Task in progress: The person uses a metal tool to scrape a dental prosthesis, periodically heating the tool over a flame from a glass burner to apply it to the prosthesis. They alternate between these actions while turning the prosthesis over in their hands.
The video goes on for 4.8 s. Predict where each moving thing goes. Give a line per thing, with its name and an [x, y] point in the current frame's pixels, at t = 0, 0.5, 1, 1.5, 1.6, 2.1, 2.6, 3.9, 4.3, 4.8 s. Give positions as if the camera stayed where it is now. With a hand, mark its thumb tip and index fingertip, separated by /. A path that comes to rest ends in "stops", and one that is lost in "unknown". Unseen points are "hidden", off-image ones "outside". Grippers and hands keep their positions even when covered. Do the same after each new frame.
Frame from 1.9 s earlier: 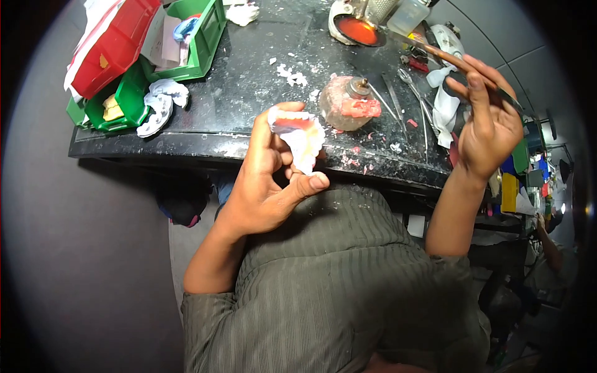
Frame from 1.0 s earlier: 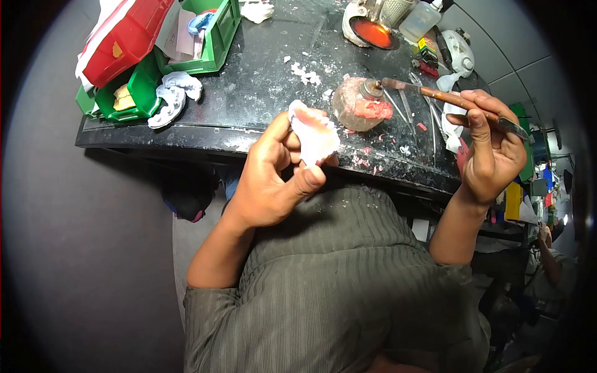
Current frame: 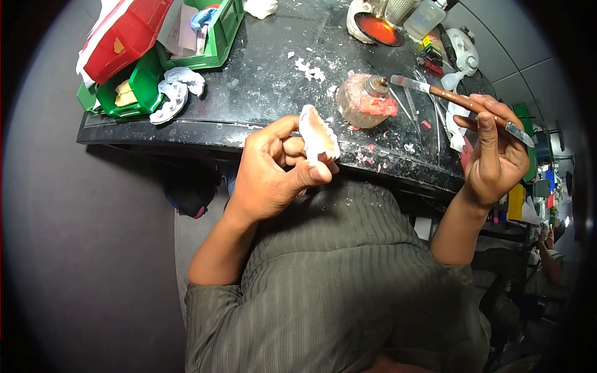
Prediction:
dental prosthesis on white plaster cast: [318, 136] [321, 143] [321, 144] [320, 145] [321, 145] [309, 147] [308, 145] [319, 146] stops
wooden-handled metal wax knife: [461, 102] [421, 141] [407, 145] [404, 145] [406, 143] [460, 79] [463, 69] [407, 152] [410, 147] [414, 143]
left hand: [332, 170]/[325, 134] [343, 185]/[327, 144] [339, 186]/[324, 133] [335, 182]/[325, 134] [334, 182]/[325, 135] [282, 139]/[316, 164] [273, 141]/[312, 166] [323, 179]/[325, 136] [319, 176]/[326, 138] [293, 151]/[325, 143]
right hand: [486, 112]/[488, 97] [443, 156]/[455, 133] [414, 159]/[429, 134] [410, 158]/[427, 135] [417, 156]/[430, 132] [478, 88]/[479, 78] [483, 80]/[485, 68] [408, 163]/[428, 139] [416, 169]/[432, 143] [421, 158]/[433, 137]

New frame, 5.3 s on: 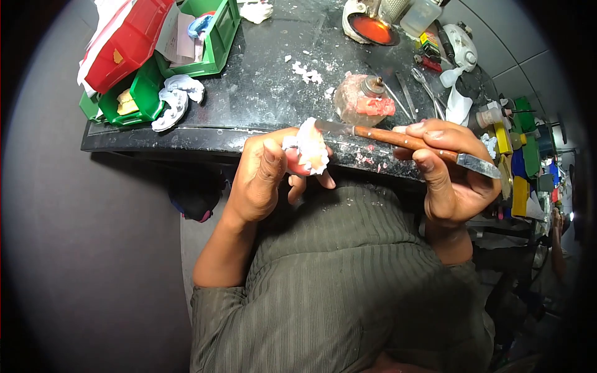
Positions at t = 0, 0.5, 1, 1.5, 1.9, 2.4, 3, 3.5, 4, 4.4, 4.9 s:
dental prosthesis on white plaster cast: [307, 148] [306, 149] [305, 149] [314, 227] [314, 172] [277, 92] [294, 92] [303, 95] [299, 100] [302, 101] [316, 102]
wooden-handled metal wax knife: [407, 142] [410, 142] [410, 140] [467, 100] [424, 81] [421, 92] [417, 106] stops
round glass burner with pink wax: [362, 100] [362, 100] [362, 100] [362, 100] [362, 100] [367, 102] [369, 108] [359, 115] [362, 112] [362, 113] [365, 117]
left hand: [266, 137]/[325, 151] [261, 133]/[325, 151] [260, 133]/[324, 152] [232, 305]/[345, 206] [294, 249]/[323, 140] [288, 123]/[254, 72] [206, 64]/[276, 80] [218, 66]/[279, 93] [211, 73]/[293, 86] [210, 78]/[298, 100] [328, 108]/[295, 82]
right hand: [418, 158]/[428, 136] [418, 154]/[431, 135] [419, 152]/[430, 132] [491, 108]/[488, 96] [436, 92]/[437, 83] [363, 137]/[389, 85] [370, 138]/[390, 93] [362, 142]/[380, 98] [363, 141]/[382, 97] [364, 142]/[382, 99] [366, 147]/[384, 98]

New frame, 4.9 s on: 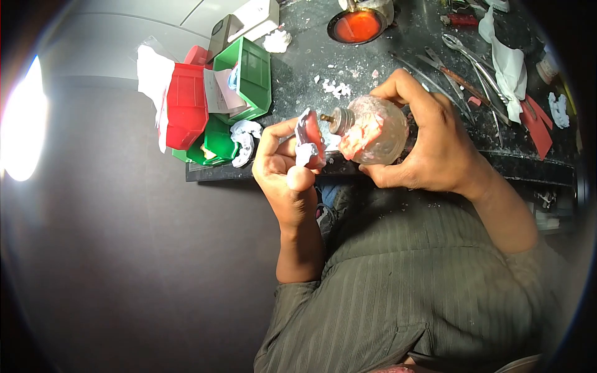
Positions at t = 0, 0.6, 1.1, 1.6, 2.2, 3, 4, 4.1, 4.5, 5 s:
dental prosthesis on white plaster cast: [309, 140] [309, 142] [313, 141] [317, 141] [291, 156] [300, 151] [295, 156] [295, 155] [287, 153] [288, 152]
round glass burner with pink wax: [372, 130] [368, 136] [369, 138] [368, 140] [374, 127] [366, 151] [367, 138] [367, 144] [374, 134] [360, 160]
left hand: [295, 157]/[301, 119] [307, 166]/[300, 117] [324, 172]/[298, 118] [346, 185]/[297, 119] [217, 182]/[297, 141] [232, 189]/[302, 133] [227, 170]/[306, 148] [227, 170]/[307, 147] [218, 186]/[293, 137] [235, 198]/[290, 128]
right hand: [377, 161]/[381, 105] [379, 163]/[379, 109] [378, 164]/[378, 111] [378, 165]/[378, 113] [378, 158]/[382, 100] [375, 177]/[371, 123] [373, 169]/[376, 114] [375, 174]/[374, 119] [383, 169]/[376, 106] [368, 187]/[364, 131]

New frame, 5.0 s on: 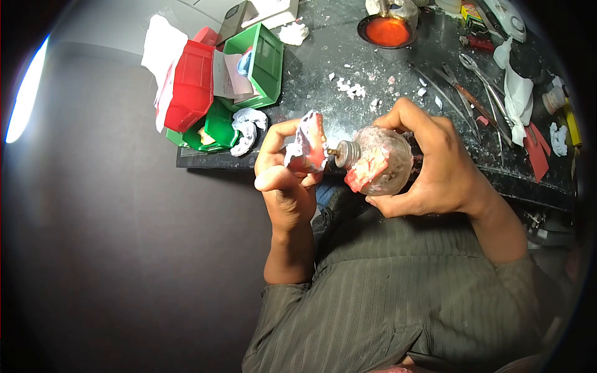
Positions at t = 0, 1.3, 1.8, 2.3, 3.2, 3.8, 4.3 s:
dental prosthesis on white plaster cast: [307, 144] [306, 145] [309, 147] [309, 146] [282, 145] [304, 139] [308, 141]
round glass burner with pink wax: [378, 161] [381, 154] [379, 157] [380, 153] [409, 125] [373, 161] [372, 159]
left hand: [249, 186]/[306, 121] [225, 164]/[314, 124] [226, 167]/[314, 127] [228, 164]/[317, 127] [242, 193]/[277, 118] [282, 182]/[281, 109] [295, 179]/[284, 109]
right hand: [381, 190]/[385, 133] [383, 184]/[390, 128] [382, 187]/[388, 133] [383, 183]/[389, 130] [405, 157]/[416, 103] [377, 188]/[389, 134] [377, 189]/[382, 132]

